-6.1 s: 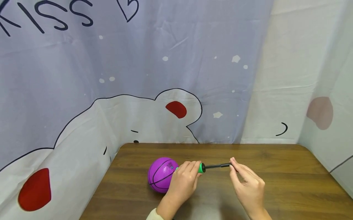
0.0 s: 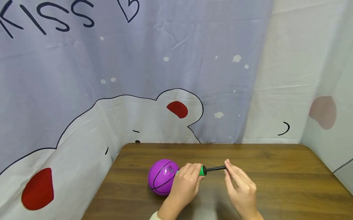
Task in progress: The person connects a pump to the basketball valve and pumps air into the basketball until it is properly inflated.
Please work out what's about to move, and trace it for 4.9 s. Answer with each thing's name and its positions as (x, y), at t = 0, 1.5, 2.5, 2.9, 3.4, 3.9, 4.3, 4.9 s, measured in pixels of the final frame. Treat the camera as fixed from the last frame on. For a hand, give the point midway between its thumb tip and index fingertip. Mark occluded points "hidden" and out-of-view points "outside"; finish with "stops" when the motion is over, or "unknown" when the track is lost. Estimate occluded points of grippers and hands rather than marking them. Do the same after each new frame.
right hand: (223, 165) (222, 165) (234, 162) (227, 163) (211, 170) (234, 162) (230, 164) (211, 170)

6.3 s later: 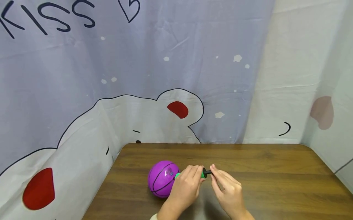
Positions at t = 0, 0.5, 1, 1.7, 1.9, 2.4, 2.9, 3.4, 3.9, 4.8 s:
right hand: (210, 170) (231, 164) (226, 164) (220, 166) (229, 163) (226, 163) (209, 169) (233, 162) (218, 166) (214, 173)

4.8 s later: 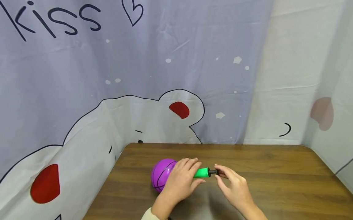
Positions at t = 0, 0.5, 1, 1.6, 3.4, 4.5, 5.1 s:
green hand air pump: (200, 174) (201, 173) (203, 176) (201, 175) (231, 163) (245, 177) (246, 184)
left hand: (199, 170) (177, 162) (177, 161) (176, 161) (175, 161) (177, 162) (178, 163)
right hand: (213, 171) (215, 170) (210, 172) (201, 173) (220, 163) (234, 171) (236, 179)

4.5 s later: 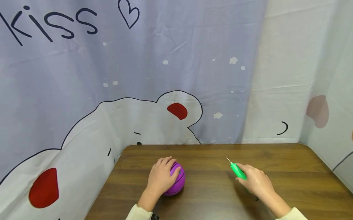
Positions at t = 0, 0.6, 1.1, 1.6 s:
green hand air pump: (243, 177) (245, 183) stops
right hand: (233, 171) (235, 179) stops

